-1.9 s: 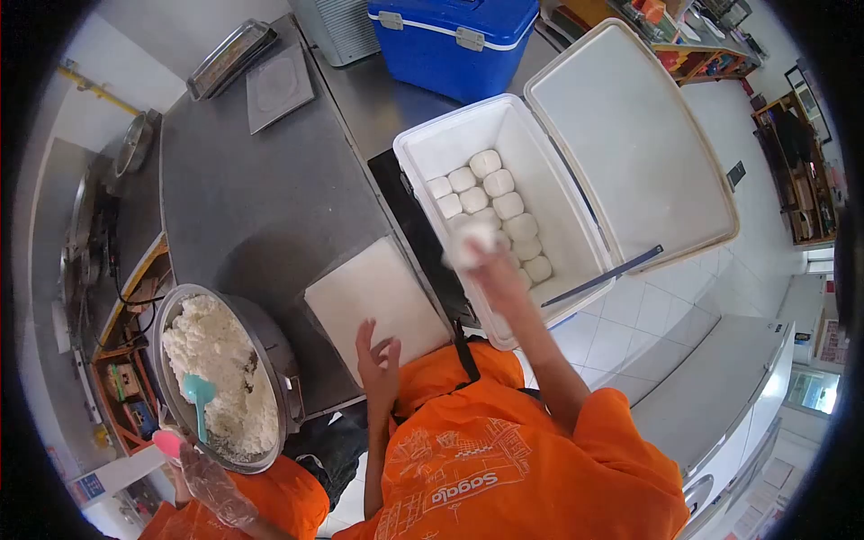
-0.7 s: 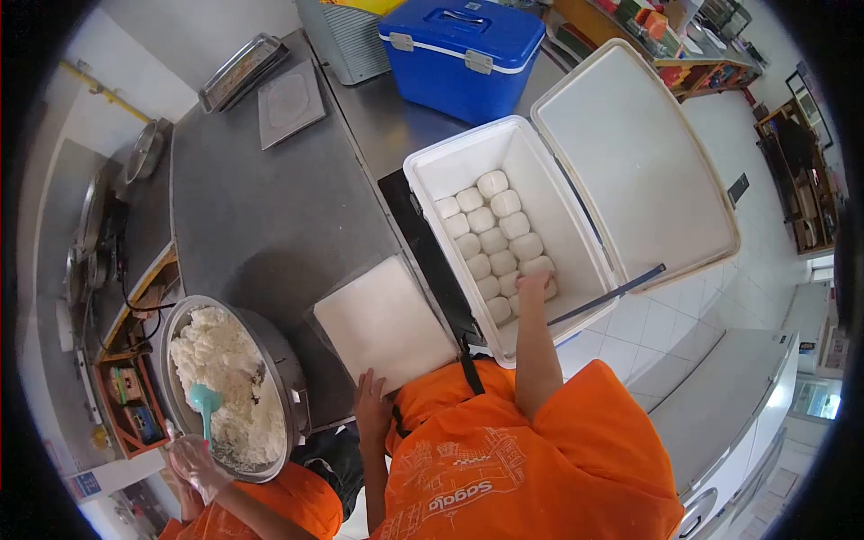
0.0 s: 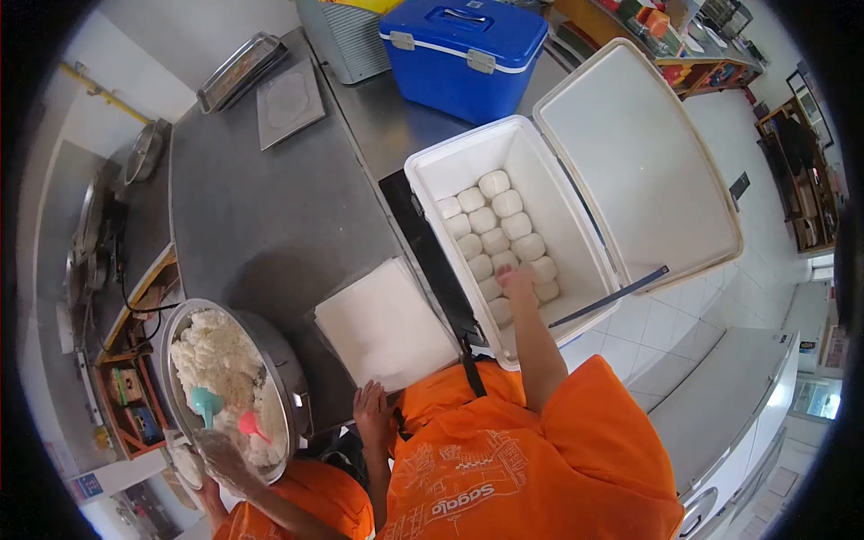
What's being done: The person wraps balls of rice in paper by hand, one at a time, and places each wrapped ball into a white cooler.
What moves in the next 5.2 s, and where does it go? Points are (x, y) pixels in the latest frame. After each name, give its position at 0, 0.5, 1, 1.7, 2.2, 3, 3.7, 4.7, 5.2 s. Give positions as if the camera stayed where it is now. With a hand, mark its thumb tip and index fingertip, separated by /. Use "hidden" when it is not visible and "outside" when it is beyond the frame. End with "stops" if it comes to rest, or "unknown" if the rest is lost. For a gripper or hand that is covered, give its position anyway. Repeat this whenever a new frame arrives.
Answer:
paper-wrapped rice ball: hidden hidden (379, 345) (379, 345) (371, 349) (381, 339) (388, 342) (362, 358) (416, 339)
left hand: (383, 393)/(380, 388) (377, 390)/(374, 378) (328, 378)/(335, 362) (403, 370)/(386, 348) (406, 366)/(389, 346) (368, 338)/(363, 325) (376, 350)/(370, 337) (352, 366)/(351, 342) (402, 339)/(387, 312)
right hand: (503, 283)/(509, 278) (413, 368)/(411, 351) (410, 323)/(418, 321) (394, 285)/(391, 274) (392, 344)/(385, 336) (397, 314)/(397, 306) (404, 322)/(400, 314) (367, 367)/(352, 328) (419, 343)/(407, 323)

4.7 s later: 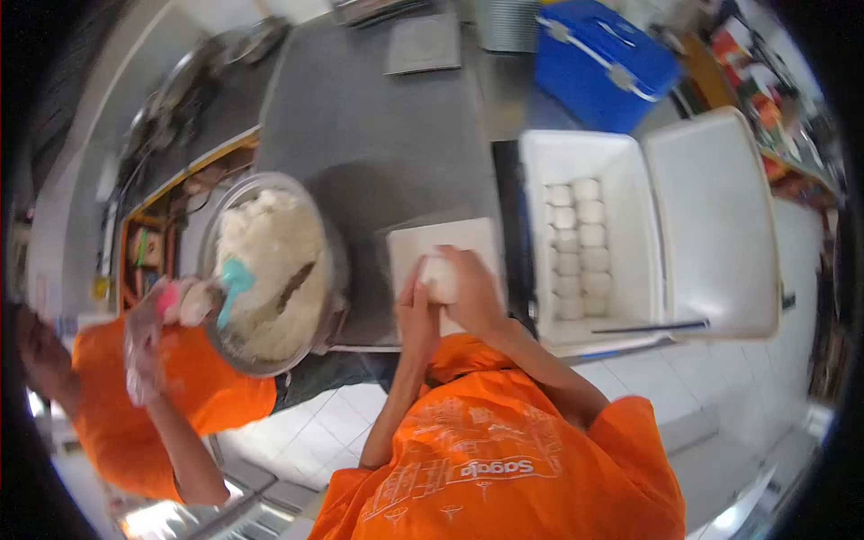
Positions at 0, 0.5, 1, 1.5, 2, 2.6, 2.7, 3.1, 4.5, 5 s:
paper-wrapped rice ball: (439, 277) (497, 280) (605, 305) stops
left hand: (423, 282)/(426, 263) (480, 276)/(476, 247) (430, 342)/(432, 312) (431, 338)/(436, 321) (425, 340)/(431, 332) (426, 339)/(429, 332) (426, 340)/(429, 333) (424, 338)/(427, 331) (422, 325)/(414, 309) (421, 325)/(415, 314)
right hand: (434, 290)/(441, 245) (494, 285)/(486, 266) (611, 292)/(607, 303) (599, 304)/(591, 308) (581, 282)/(575, 282) (582, 238)/(579, 236) (568, 230)/(567, 231) (572, 210)/(567, 206) (380, 413)/(371, 413) outside

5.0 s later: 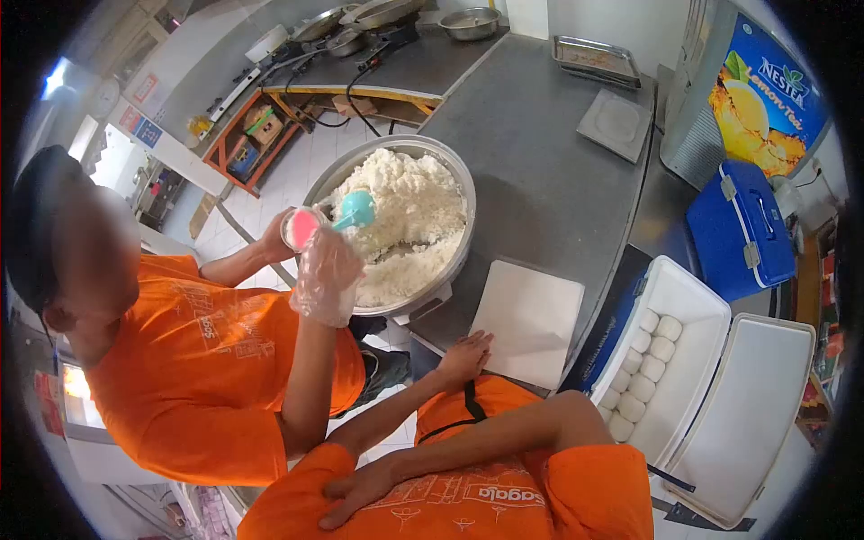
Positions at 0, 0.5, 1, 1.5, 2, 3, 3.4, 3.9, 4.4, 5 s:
left hand: (490, 354)/(489, 342) (488, 354)/(490, 343) (491, 360)/(491, 352) (482, 355)/(488, 350) (524, 337)/(538, 330) (518, 361)/(525, 335) (518, 359)/(523, 332) (515, 352)/(521, 331) (508, 319)/(515, 306) (506, 325)/(511, 313)
right hand: (317, 512)/(342, 521) (348, 503)/(367, 508) (540, 375)/(542, 368) (547, 369)/(547, 369) (550, 367)/(550, 363) (573, 296)/(581, 286) (532, 315)/(531, 313) (526, 357)/(529, 337) (545, 320)/(547, 312) (544, 332)/(546, 328)

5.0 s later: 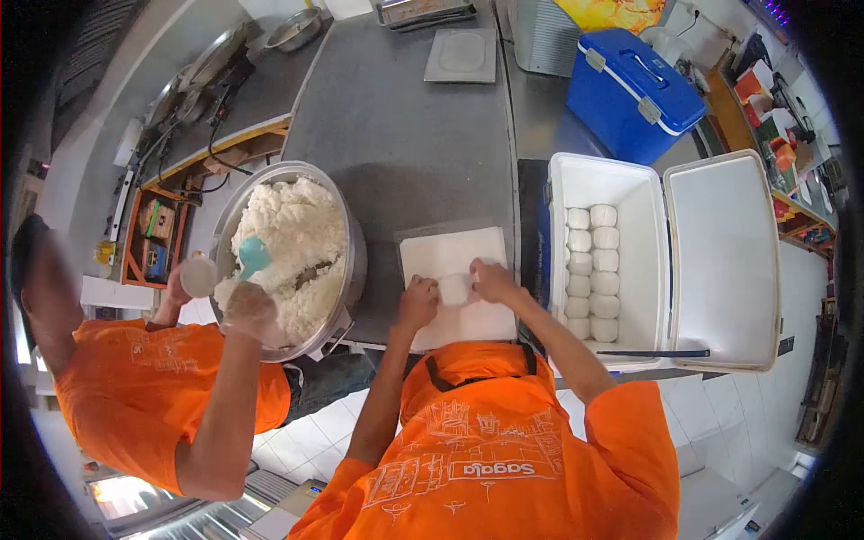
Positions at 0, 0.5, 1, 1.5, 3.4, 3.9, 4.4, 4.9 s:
paper-wrapped rice ball: (455, 289) (462, 289) (464, 274) (461, 298) (581, 216) stops
left hand: (436, 294)/(434, 280) (442, 289)/(447, 271) (434, 280)/(436, 262) (476, 300)/(454, 258) (436, 285)/(469, 284) (423, 348)/(424, 338) (419, 332)/(419, 328) (420, 328)/(422, 325)
right hand: (475, 282)/(475, 277) (468, 301)/(468, 279) (457, 282)/(452, 266) (465, 312)/(467, 269) (602, 223)/(592, 223) (490, 339)/(489, 324) (478, 326)/(480, 323) (472, 329)/(475, 325)

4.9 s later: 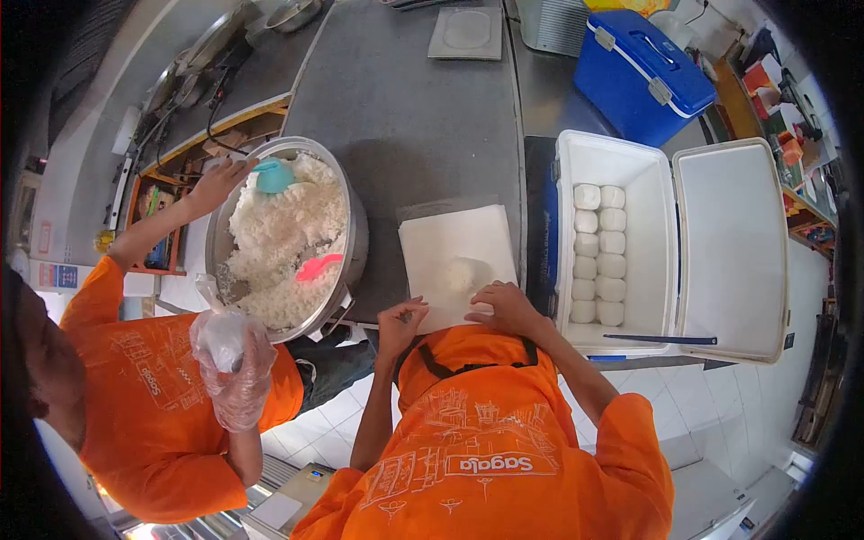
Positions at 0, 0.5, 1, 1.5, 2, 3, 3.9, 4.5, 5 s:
left hand: (422, 307)/(424, 305) (445, 302)/(442, 287) (459, 304)/(461, 280) (464, 291)/(471, 269) (450, 256)/(455, 230) (464, 312)/(464, 291) (445, 290)/(442, 273) (440, 274)/(444, 259) (433, 279)/(433, 253)
right hand: (476, 308)/(480, 305) (517, 272)/(523, 263) (498, 250)/(508, 225) (501, 236)/(508, 213) (510, 237)/(504, 230) (470, 289)/(466, 277) (485, 279)/(483, 267) (479, 260)/(472, 251) (466, 261)/(461, 253)

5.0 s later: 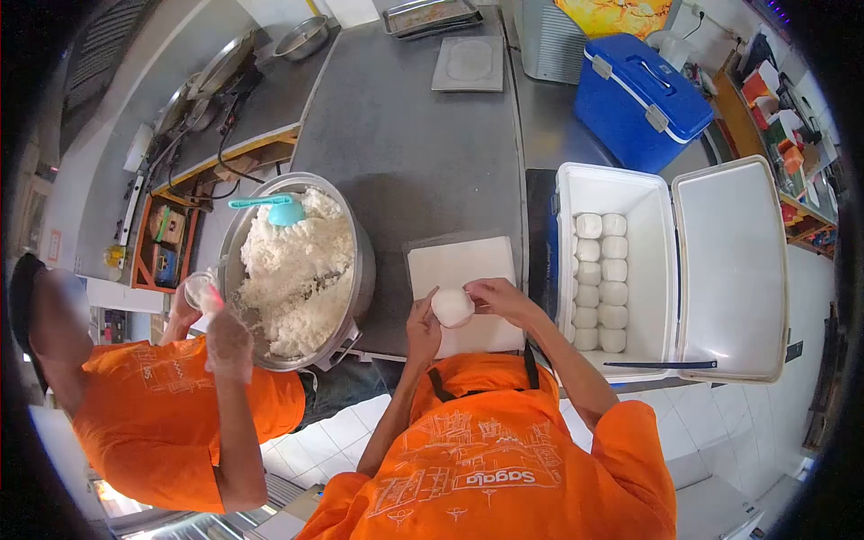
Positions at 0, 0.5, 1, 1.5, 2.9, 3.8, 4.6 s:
paper-wrapped rice ball: (452, 306) (450, 301) (569, 264) (593, 250) stops
left hand: (437, 313)/(436, 288) (442, 302)/(442, 286) (460, 307)/(465, 264) (357, 293)/(355, 288) (330, 430)/(337, 430) (446, 350)/(445, 340) (439, 338)/(439, 333)
right hand: (467, 296)/(464, 288) (447, 320)/(449, 274) (552, 276)/(559, 247) (599, 250)/(591, 254) (615, 260)/(603, 253) (492, 340)/(489, 316) (483, 335)/(483, 331)

